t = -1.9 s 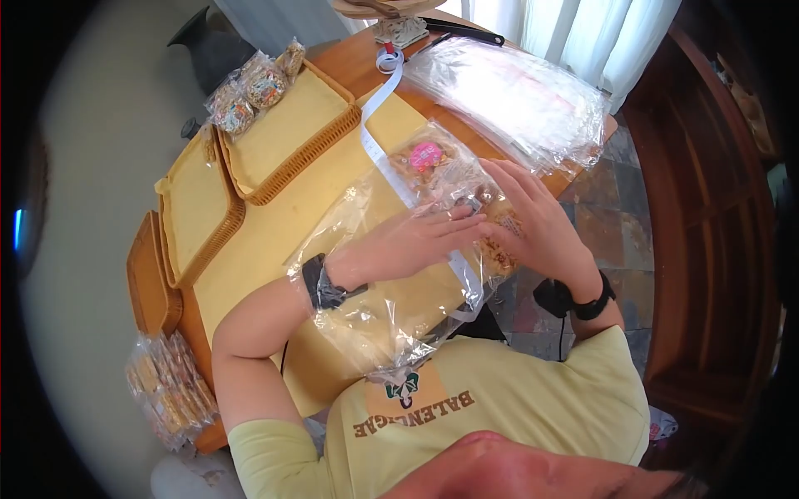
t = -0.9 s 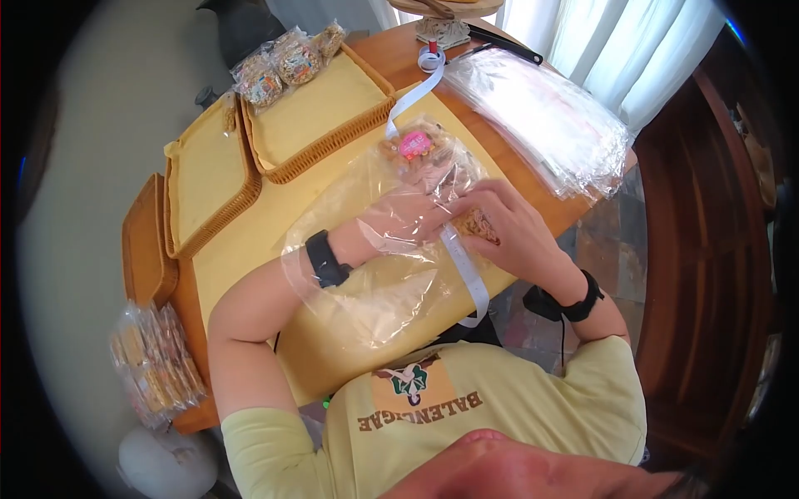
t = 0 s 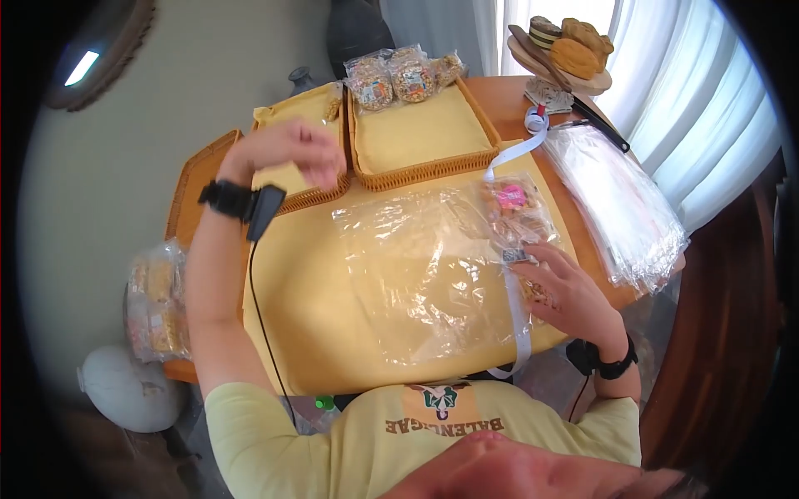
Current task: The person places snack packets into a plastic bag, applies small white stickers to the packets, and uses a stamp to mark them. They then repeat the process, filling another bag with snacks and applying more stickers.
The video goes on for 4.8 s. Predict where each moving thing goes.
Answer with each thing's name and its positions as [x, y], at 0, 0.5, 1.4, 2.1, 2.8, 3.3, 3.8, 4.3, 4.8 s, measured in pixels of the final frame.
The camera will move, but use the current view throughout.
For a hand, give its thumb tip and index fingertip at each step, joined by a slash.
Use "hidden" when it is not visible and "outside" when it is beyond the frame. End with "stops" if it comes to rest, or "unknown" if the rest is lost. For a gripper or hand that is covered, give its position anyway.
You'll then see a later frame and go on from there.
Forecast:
clear plastic bag: [447, 268] [463, 263] [446, 266] [478, 271] [478, 286] [461, 285] [461, 278] [479, 269] [474, 267]
square golden snack packet: [534, 287] [547, 295] [547, 295] [547, 295] [547, 295] [543, 295] [554, 301] [561, 299] [561, 299]
square golden snack packet: [332, 109] [323, 143] [302, 275] [471, 286] [489, 315] [499, 321] [508, 311] stops
round snack packet with colorful label: [371, 87] [371, 87] [371, 87] [371, 87] [371, 87] [371, 87] [371, 87] [374, 88] [379, 114]
left hand: [331, 158]/[336, 168] [350, 99]/[340, 89] [310, 270]/[315, 266] [439, 330]/[472, 284] [451, 311]/[491, 306] [471, 339]/[506, 311] [402, 307]/[423, 295] [378, 89]/[375, 67] [389, 113]/[367, 92]
right hand: [531, 306]/[522, 270] [514, 333]/[498, 296] [381, 379]/[400, 359] [393, 361]/[396, 349] [401, 400]/[397, 382] [548, 310]/[560, 272] [559, 303]/[573, 269] [436, 361]/[409, 322] [417, 366]/[393, 335]

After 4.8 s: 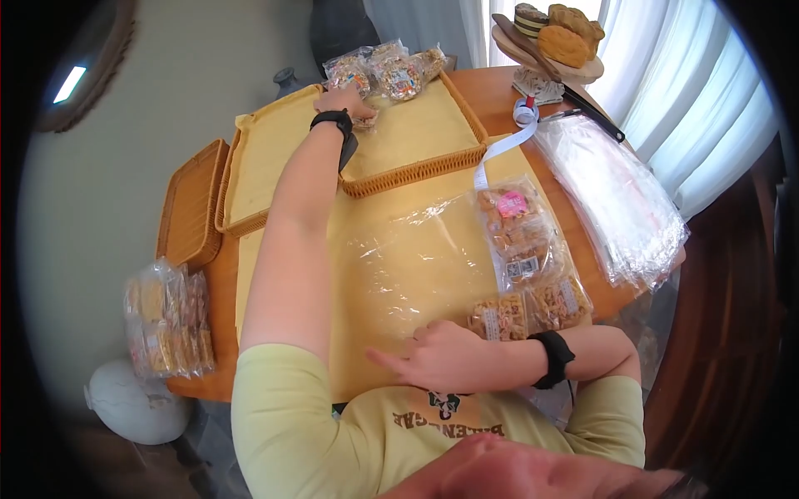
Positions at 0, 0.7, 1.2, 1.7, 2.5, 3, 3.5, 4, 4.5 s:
clear plastic bag: [462, 274] [449, 292] [485, 296] [490, 281] [468, 286] [480, 272] [485, 273] [474, 273] [453, 293]
round snack packet with colorful label: [361, 114] [294, 213] [416, 287] [466, 260] [465, 270] stops
round snack packet with colorful label: [401, 80] [401, 80] [401, 80] [401, 80] [401, 80] [402, 79] [414, 98] [424, 98] [281, 257]
left hand: [371, 113]/[347, 92] [288, 195]/[287, 164] [400, 281]/[406, 261] [451, 268]/[445, 256] [312, 241]/[324, 241] [402, 80]/[376, 67] [404, 91]/[391, 95] [423, 91]/[402, 88] [271, 235]/[264, 222]
right hand: [406, 379]/[380, 349] [399, 356]/[412, 351] [405, 363]/[408, 359] [402, 371]/[408, 365] [419, 368]/[420, 359] [412, 368]/[416, 350] [413, 363]/[419, 354] [411, 360]/[416, 350] [402, 343]/[409, 338]

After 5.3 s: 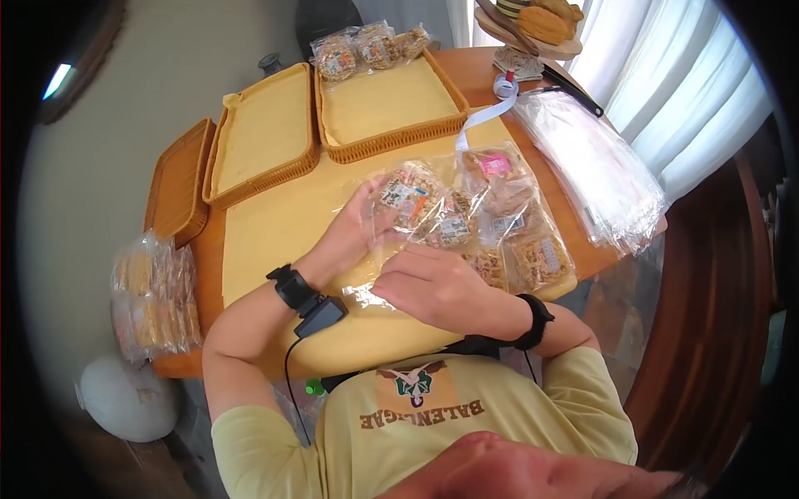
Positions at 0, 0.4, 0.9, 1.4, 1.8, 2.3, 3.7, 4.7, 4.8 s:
clear plastic bag: [459, 227] [458, 220] [454, 217] [460, 216] [454, 216] [441, 233] [442, 236] [457, 226] [458, 225]
round snack packet with colorful label: [451, 223] [451, 223] [451, 223] [451, 223] [451, 223] [438, 235] [434, 237] [442, 232] [442, 232]
round snack packet with colorful label: [409, 198] [426, 205] [440, 184] [451, 182] [451, 186] [445, 188] [450, 181] stops
left hand: [396, 211]/[393, 178] [408, 225]/[417, 180] [426, 197]/[424, 158] [432, 211]/[434, 165] [427, 229]/[447, 190] [415, 227]/[414, 189] [415, 250]/[423, 220] [433, 206]/[446, 182] [432, 204]/[450, 185]
right hand: [394, 297]/[386, 287] [389, 302]/[385, 290] [388, 294]/[382, 282] [386, 291]/[382, 279] [386, 294]/[380, 282] [480, 223]/[473, 167] [481, 211]/[462, 172] [492, 218]/[467, 166] [500, 215]/[478, 156]

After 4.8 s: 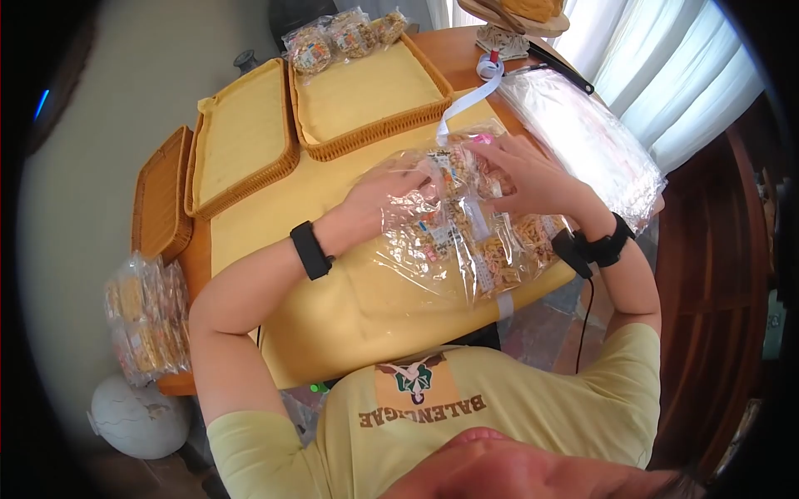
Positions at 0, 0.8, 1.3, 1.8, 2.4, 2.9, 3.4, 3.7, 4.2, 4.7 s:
clear plastic bag: [449, 218] [453, 215] [453, 217] [465, 219] [462, 226] [460, 231] [464, 230] [462, 230] [449, 245] [474, 258]
snack packet with pink label: [478, 145] [489, 147] [489, 147] [489, 147] [489, 147] [487, 157] [482, 158] [476, 154] [472, 158] [457, 181]
snack packet with barcode: [506, 198] [506, 198] [506, 198] [506, 198] [506, 198] [515, 203] [510, 203] [508, 199] [502, 207] [504, 219]
square golden snack packet: [493, 262] [493, 262] [493, 262] [493, 262] [493, 262] [494, 278] [496, 284] [496, 273] [498, 273] [517, 281]
round snack packet with colorful label: [428, 235] [428, 235] [428, 235] [428, 235] [434, 241] [454, 234] [448, 241] [451, 234] [451, 239] [461, 267]
round snack packet with colorful label: [443, 172] [422, 167] [422, 168] [428, 174] [427, 180] [436, 189] [430, 190] [425, 191] [419, 198] [421, 233]
left hand: [420, 198]/[438, 176] [402, 193]/[426, 175] [388, 198]/[417, 165] [392, 209]/[407, 192] [397, 264]/[436, 234] [418, 254]/[452, 245] [398, 236]/[444, 216] [388, 240]/[426, 223] [322, 233]/[342, 216] [360, 251]/[411, 216]
right hand: [493, 205]/[466, 145] [511, 221]/[500, 145] [510, 219]/[491, 149] [377, 328]/[344, 299] [383, 321]/[380, 309] [398, 363]/[388, 353] [414, 381]/[402, 374] [426, 385]/[412, 378] [443, 324]/[421, 295] [497, 331]/[480, 303]

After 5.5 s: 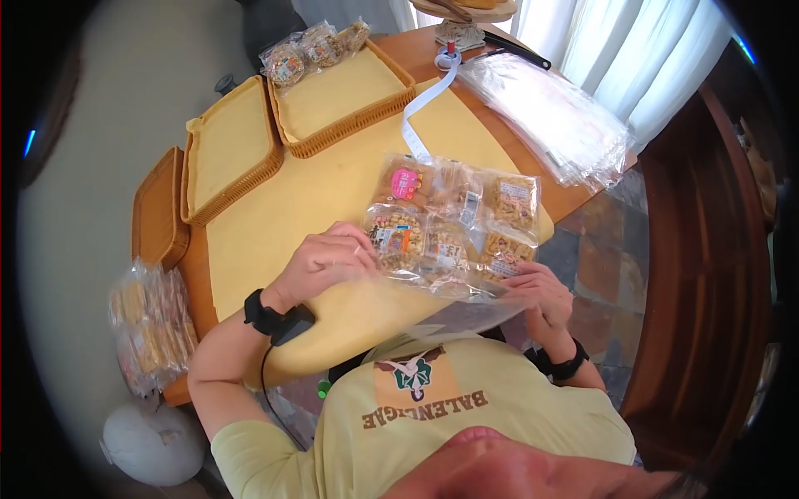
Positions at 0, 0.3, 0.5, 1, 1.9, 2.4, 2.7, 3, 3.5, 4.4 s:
clear plastic bag: [452, 237] [447, 235] [447, 230] [456, 231] [454, 219] [364, 204] [341, 239] stops
snack packet with pink label: [404, 183] [403, 186] [402, 185] [403, 185] [405, 182] [399, 266] [343, 264] [336, 269] stops
snack packet with barcode: [458, 193] [457, 196] [455, 196] [459, 193] [461, 185] [322, 283] [299, 285] [311, 296] stops
square golden snack packet: [513, 202] [509, 202] [509, 202] [512, 199] [511, 192] [466, 234] [398, 241] [387, 243] stops
square golden snack packet: [506, 254] [505, 251] [505, 257] [503, 259] [511, 242] [445, 120] [364, 182] stops
round snack packet with colorful label: [446, 248] [445, 249] [442, 255] [441, 255] [447, 236] [345, 148] [309, 207] stops
round snack packet with colorful label: [395, 236] [395, 235] [391, 241] [394, 243] [395, 231] [270, 180] [276, 227] stops
white sticker strip: [412, 137] [412, 137] [412, 137] [412, 137] [412, 137] [412, 137] [412, 137] [421, 163] [432, 173] [418, 202]
left hand: [365, 276]/[369, 276] [348, 246]/[357, 264] [350, 234]/[355, 260] [371, 244]/[370, 227] [366, 255]/[387, 227] [232, 172]/[251, 170] [256, 222]/[262, 231] [242, 231]/[232, 217] [323, 294]/[327, 282] [425, 270]/[422, 269]
right hand: [511, 300]/[507, 299] [535, 284]/[524, 291] [535, 273]/[528, 286] [535, 253]/[535, 249] [521, 239]/[521, 224] [471, 113]/[440, 117] [369, 180]/[381, 182] [418, 174]/[428, 166] [478, 251]/[494, 235] [449, 252]/[454, 231]

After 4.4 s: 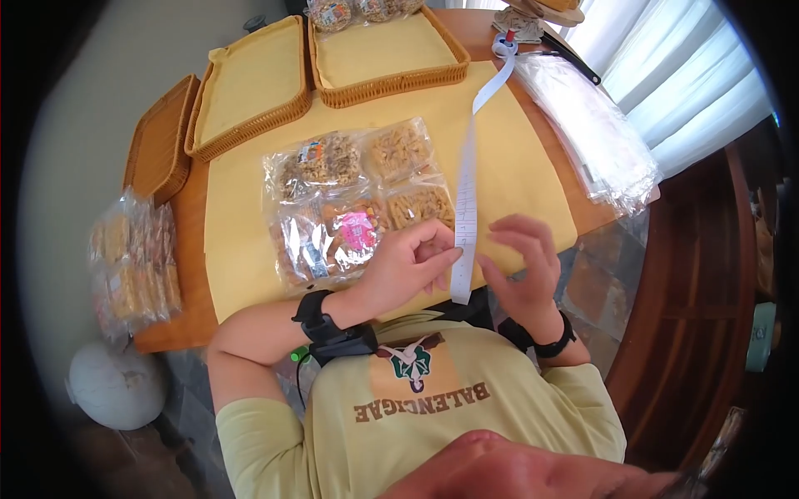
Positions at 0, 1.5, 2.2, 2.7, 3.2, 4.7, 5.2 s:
white sticker strip: [467, 181] [472, 147] stops
small white sticker: hidden [326, 231] [315, 227] [308, 224] [300, 223] hidden hidden
left hand: [458, 255]/[453, 252] [309, 232]/[317, 213] [310, 236]/[306, 229] [298, 222]/[297, 225] [295, 213]/[301, 220] [265, 179]/[261, 186] [241, 193]/[241, 198]
right hand: [488, 241]/[502, 222] [327, 223]/[340, 231] [319, 222]/[322, 239] [319, 211]/[318, 209] [330, 243]/[311, 222] [523, 48]/[527, 43] [507, 45]/[512, 38]

